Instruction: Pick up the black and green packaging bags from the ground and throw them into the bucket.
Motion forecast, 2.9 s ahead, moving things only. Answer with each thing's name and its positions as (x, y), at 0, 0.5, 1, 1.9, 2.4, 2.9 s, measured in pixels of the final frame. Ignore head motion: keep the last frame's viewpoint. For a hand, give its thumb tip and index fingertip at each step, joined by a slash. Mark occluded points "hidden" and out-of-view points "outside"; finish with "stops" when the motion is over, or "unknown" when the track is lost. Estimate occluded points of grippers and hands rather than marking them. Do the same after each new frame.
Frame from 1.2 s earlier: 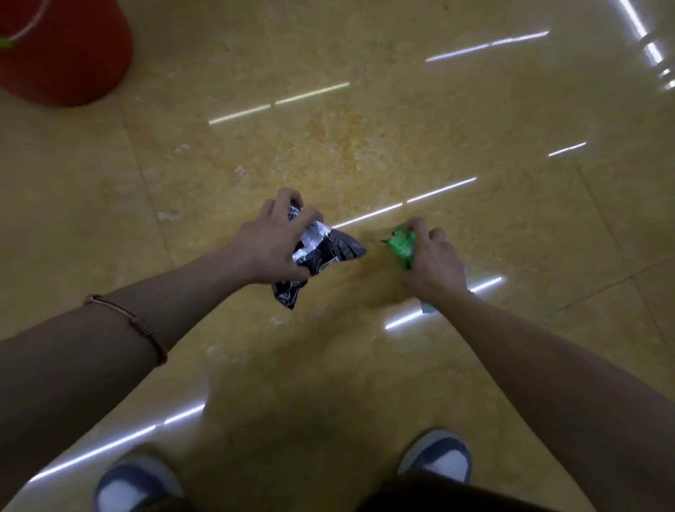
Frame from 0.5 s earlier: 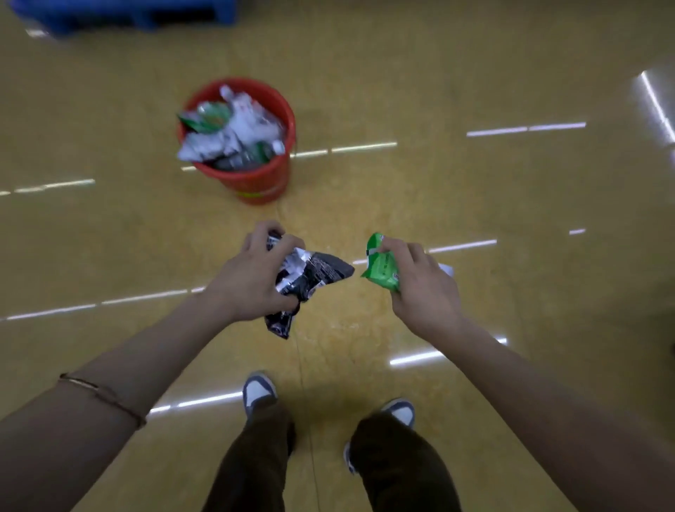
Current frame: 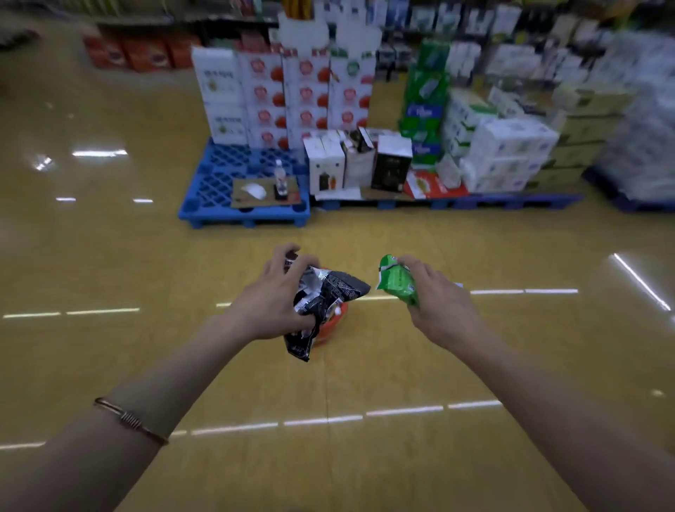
black and silver packaging bag: (320, 299) (273, 259) (271, 211) (292, 234) (301, 275) (301, 284)
green packaging bag: (398, 281) (353, 235) (324, 194) (318, 242) (317, 279) (321, 288)
left hand: (314, 319)/(318, 264) (270, 276)/(272, 222) (268, 222)/(267, 189) (292, 235)/(293, 222) (303, 277)/(300, 262) (302, 294)/(302, 276)
right hand: (418, 298)/(400, 254) (362, 249)/(352, 205) (328, 203)/(322, 178) (316, 245)/(325, 237) (309, 282)/(318, 279) (311, 299)/(317, 287)

